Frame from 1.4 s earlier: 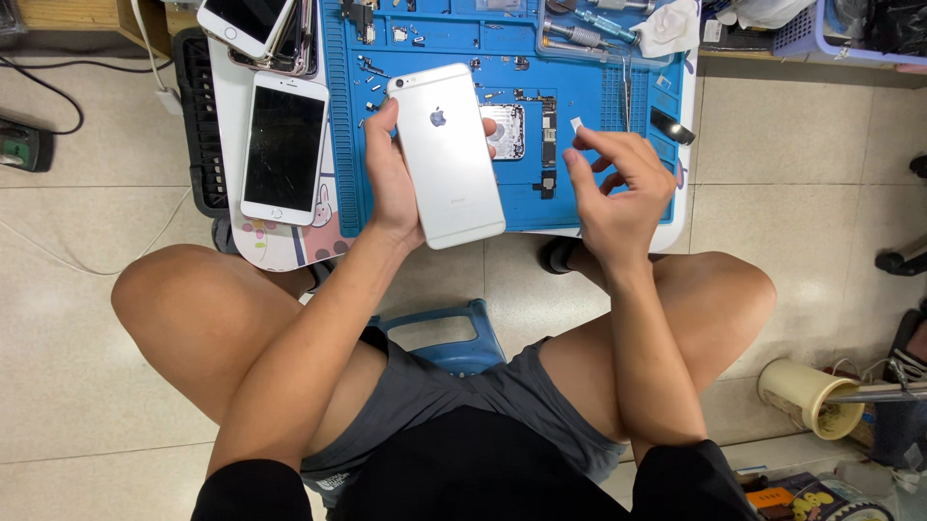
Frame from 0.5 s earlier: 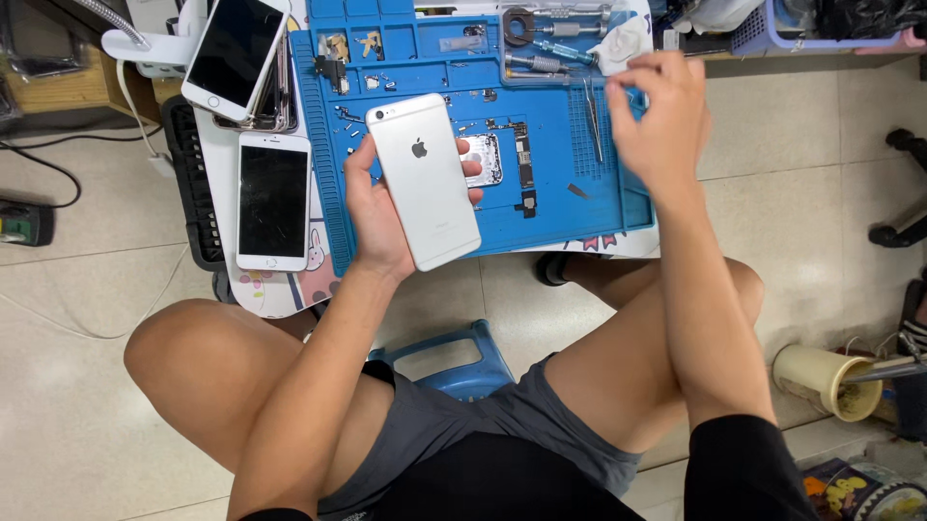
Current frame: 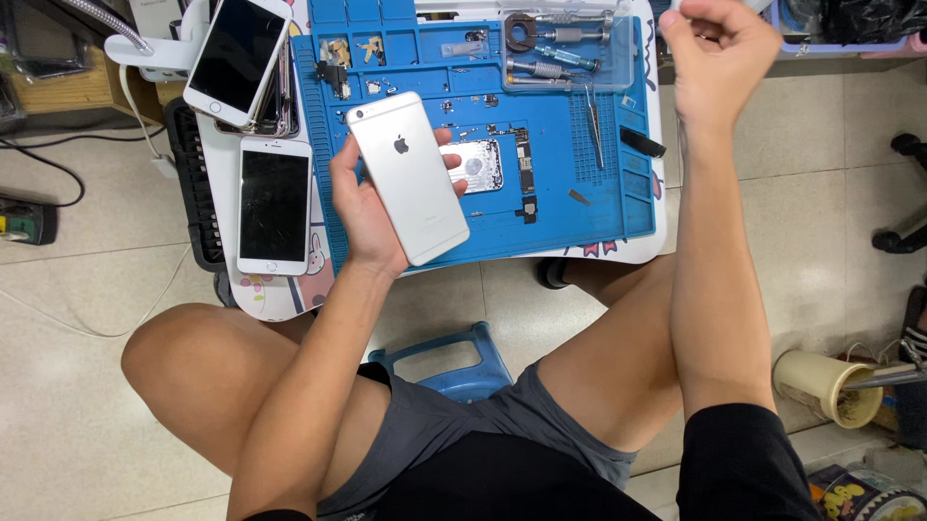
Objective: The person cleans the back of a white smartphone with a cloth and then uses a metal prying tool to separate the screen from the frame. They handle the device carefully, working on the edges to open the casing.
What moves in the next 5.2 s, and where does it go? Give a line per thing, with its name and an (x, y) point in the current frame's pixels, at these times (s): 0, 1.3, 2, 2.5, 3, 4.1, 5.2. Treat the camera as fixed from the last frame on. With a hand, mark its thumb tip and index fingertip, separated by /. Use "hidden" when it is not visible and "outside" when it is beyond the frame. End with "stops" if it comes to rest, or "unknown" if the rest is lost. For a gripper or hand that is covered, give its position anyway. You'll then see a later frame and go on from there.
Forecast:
white and silver smartphone: (408, 178) (411, 187) (384, 196) (412, 210) (427, 226) (437, 214) (396, 184)
white cleaning cloth: hidden (407, 245) (518, 241) (524, 210) (505, 205) (514, 200) (485, 233)
left hand: (354, 140)/(429, 120) (362, 155)/(441, 152) (312, 154)/(420, 137) (359, 169)/(449, 158) (378, 186)/(456, 174) (446, 192)/(449, 148) (325, 147)/(423, 142)
right hand: (668, 13)/(678, 5) (413, 306)/(385, 275) (529, 208)/(510, 213) (486, 187)/(472, 174) (460, 191)/(452, 203) (476, 182)/(464, 190) (429, 266)/(467, 241)

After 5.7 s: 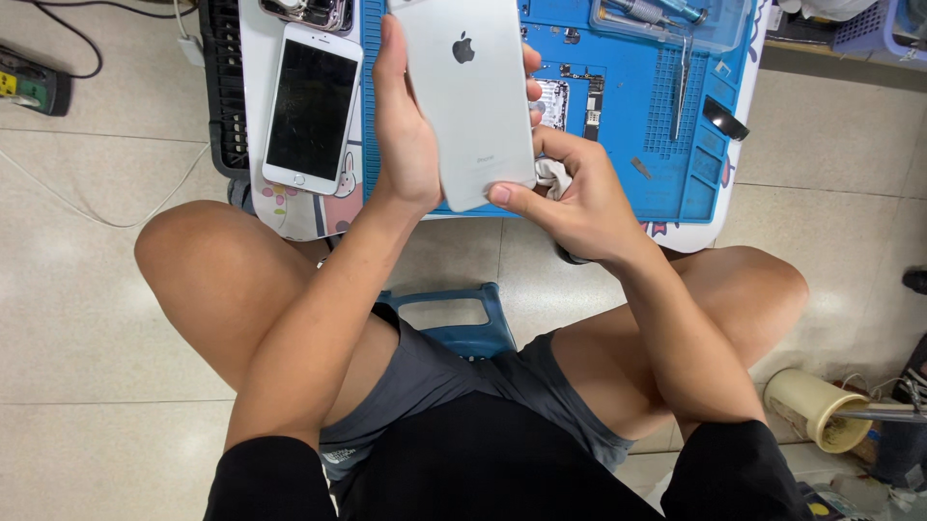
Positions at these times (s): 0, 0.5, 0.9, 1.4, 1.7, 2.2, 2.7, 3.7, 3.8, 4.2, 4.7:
white and silver smartphone: (468, 95) (430, 52) (427, 52) (464, 63) (516, 111) (594, 87) (728, 81) (602, 101) (579, 101) (552, 85) (544, 93)
white cleaning cloth: (550, 177) (572, 118) outside (723, 3) stops
left hand: (388, 26)/(522, 50) (445, 32)/outside (497, 67)/outside (520, 79)/outside (555, 140)/(508, 50) (554, 134)/outside (504, 87)/(459, 13) (543, 116)/(549, 89) (552, 126)/(562, 89) (524, 111)/(518, 58) (521, 117)/(512, 74)
right hand: (493, 189)/(502, 178) (541, 98)/(530, 135) outside (632, 39)/(610, 17) (502, 192)/(528, 112) (607, 148)/(564, 90) (801, 93)/(688, 66) (615, 91)/(565, 60) (598, 99)/(580, 69) (576, 113)/(586, 71) (569, 110)/(573, 85)

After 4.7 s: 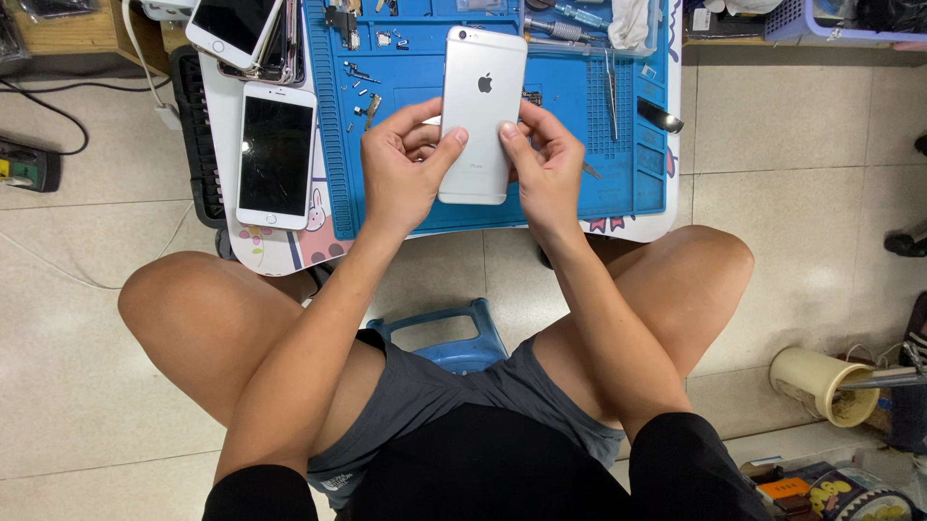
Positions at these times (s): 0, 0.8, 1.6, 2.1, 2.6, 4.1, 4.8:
white and silver smartphone: (481, 116) (447, 150) (406, 117) (405, 113) (468, 103) (231, 39) (230, 53)
left hand: (462, 139)/(449, 103) (403, 104)/(404, 155) (345, 85)/(372, 134) (350, 83)/(374, 133) (457, 147)/(466, 69) (252, 18)/outside (305, 182)/(257, 170)
right hand: (506, 128)/(508, 105) (481, 159)/(479, 128) (451, 206)/(472, 132) (446, 211)/(459, 172) (482, 188)/(482, 118) (492, 217)/(485, 161) (493, 235)/(485, 188)

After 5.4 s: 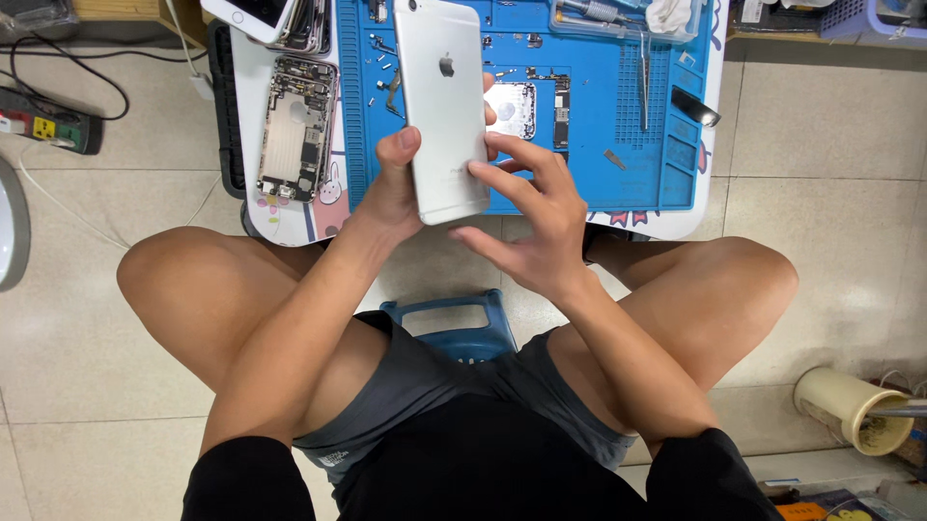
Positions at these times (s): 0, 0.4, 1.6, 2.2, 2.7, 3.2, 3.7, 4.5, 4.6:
white smartphone with cracked screen: (443, 109) (475, 88) (458, 110) (444, 106) (434, 97) (464, 107) (466, 111) (449, 100) (448, 101)
left hand: (416, 134)/(490, 84) (472, 130)/(499, 63) (459, 90)/(461, 76) (427, 78)/(451, 74) (451, 85)/(421, 46) (404, 99)/(415, 56) (424, 92)/(468, 53) (452, 106)/(433, 53) (454, 109)/(425, 49)
right hand: (450, 222)/(475, 168) (498, 180)/(503, 151) (520, 147)/(505, 149) (486, 192)/(488, 132) (490, 171)/(493, 137) (464, 199)/(475, 161) (461, 204)/(463, 143) (460, 199)/(467, 157) (462, 197)/(469, 156)

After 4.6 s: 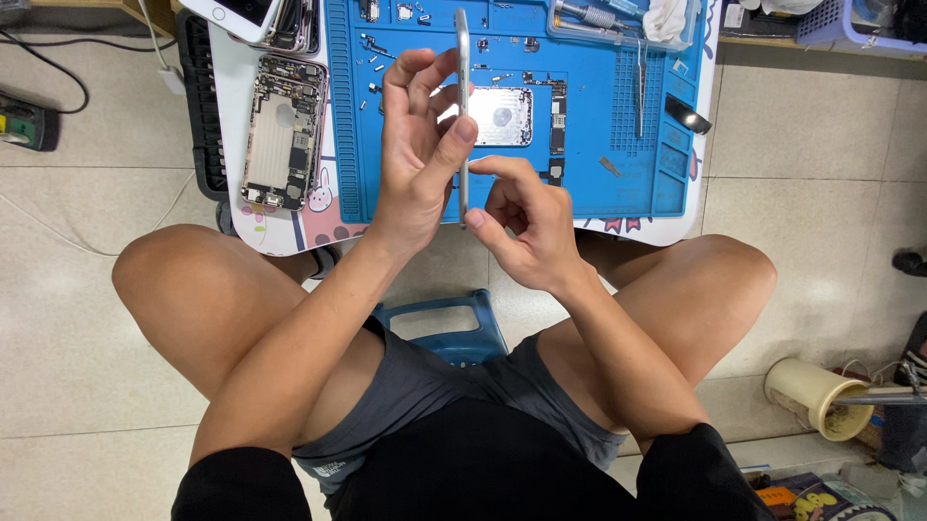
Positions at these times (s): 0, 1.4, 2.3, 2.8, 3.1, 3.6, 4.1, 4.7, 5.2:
white smartphone with cracked screen: (463, 119) (466, 129) (463, 129) (471, 133) (467, 136) stops
left hand: (468, 126)/(437, 62) (450, 107)/(435, 42) (441, 129)/(448, 62) (443, 149)/(457, 83) (435, 143)/(451, 90) (434, 137)/(448, 80) (435, 139)/(453, 81) (438, 144)/(448, 93) (449, 132)/(455, 77)
right hand: (470, 213)/(476, 171) (494, 192)/(493, 167) (500, 186)/(500, 170) (520, 176)/(515, 165) (512, 174)/(512, 167) (514, 178)/(504, 168) (527, 180)/(515, 165) (511, 184)/(506, 170) (517, 185)/(504, 167)

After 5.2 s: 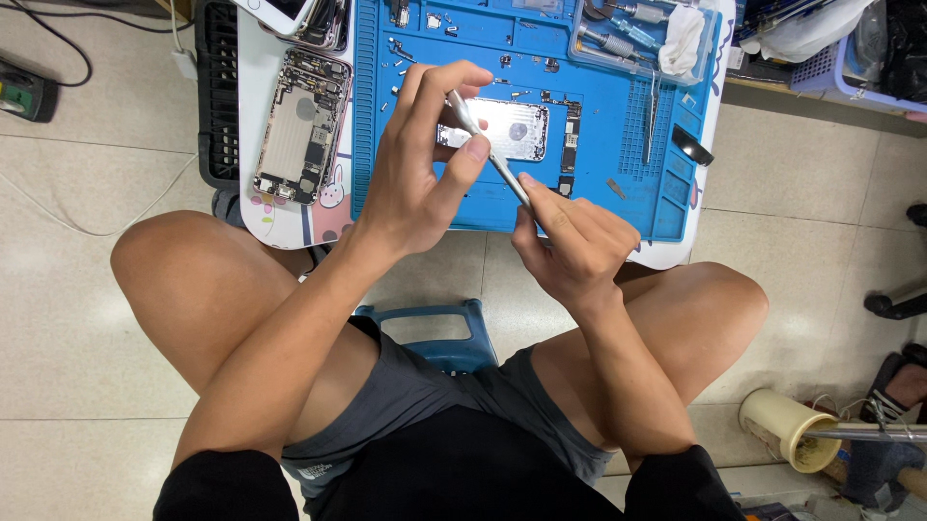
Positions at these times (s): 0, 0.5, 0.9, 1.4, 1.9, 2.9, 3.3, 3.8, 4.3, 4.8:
white and silver smartphone: (272, 10) (272, 10) (272, 10) (272, 10) (272, 10) (272, 10) outside outside (537, 115) (562, 150)
white smartphone with cracked screen: (490, 149) (484, 156) (491, 177) (482, 173) (283, 147) (310, 120) stops
slim metal prying tool: (649, 120) (649, 120) (649, 120) (649, 120) (649, 120) (649, 120) (661, 115) (704, 113) (651, 125) hidden
left hand: (483, 141)/(491, 89) (472, 150)/(476, 111) (509, 176)/(488, 96) (496, 169)/(460, 79) (278, 85)/(252, 125) outside outside outside (487, 159)/(486, 123) (412, 172)/(419, 116)
right hand: (534, 198)/(525, 180) (532, 204)/(522, 189) (519, 228)/(512, 211) (486, 250)/(498, 215) (469, 249)/(473, 212) (705, 55)/(712, 45) (646, 96)/(671, 75) (705, 68)/(704, 68) (614, 108)/(612, 70) (642, 127)/(630, 116)

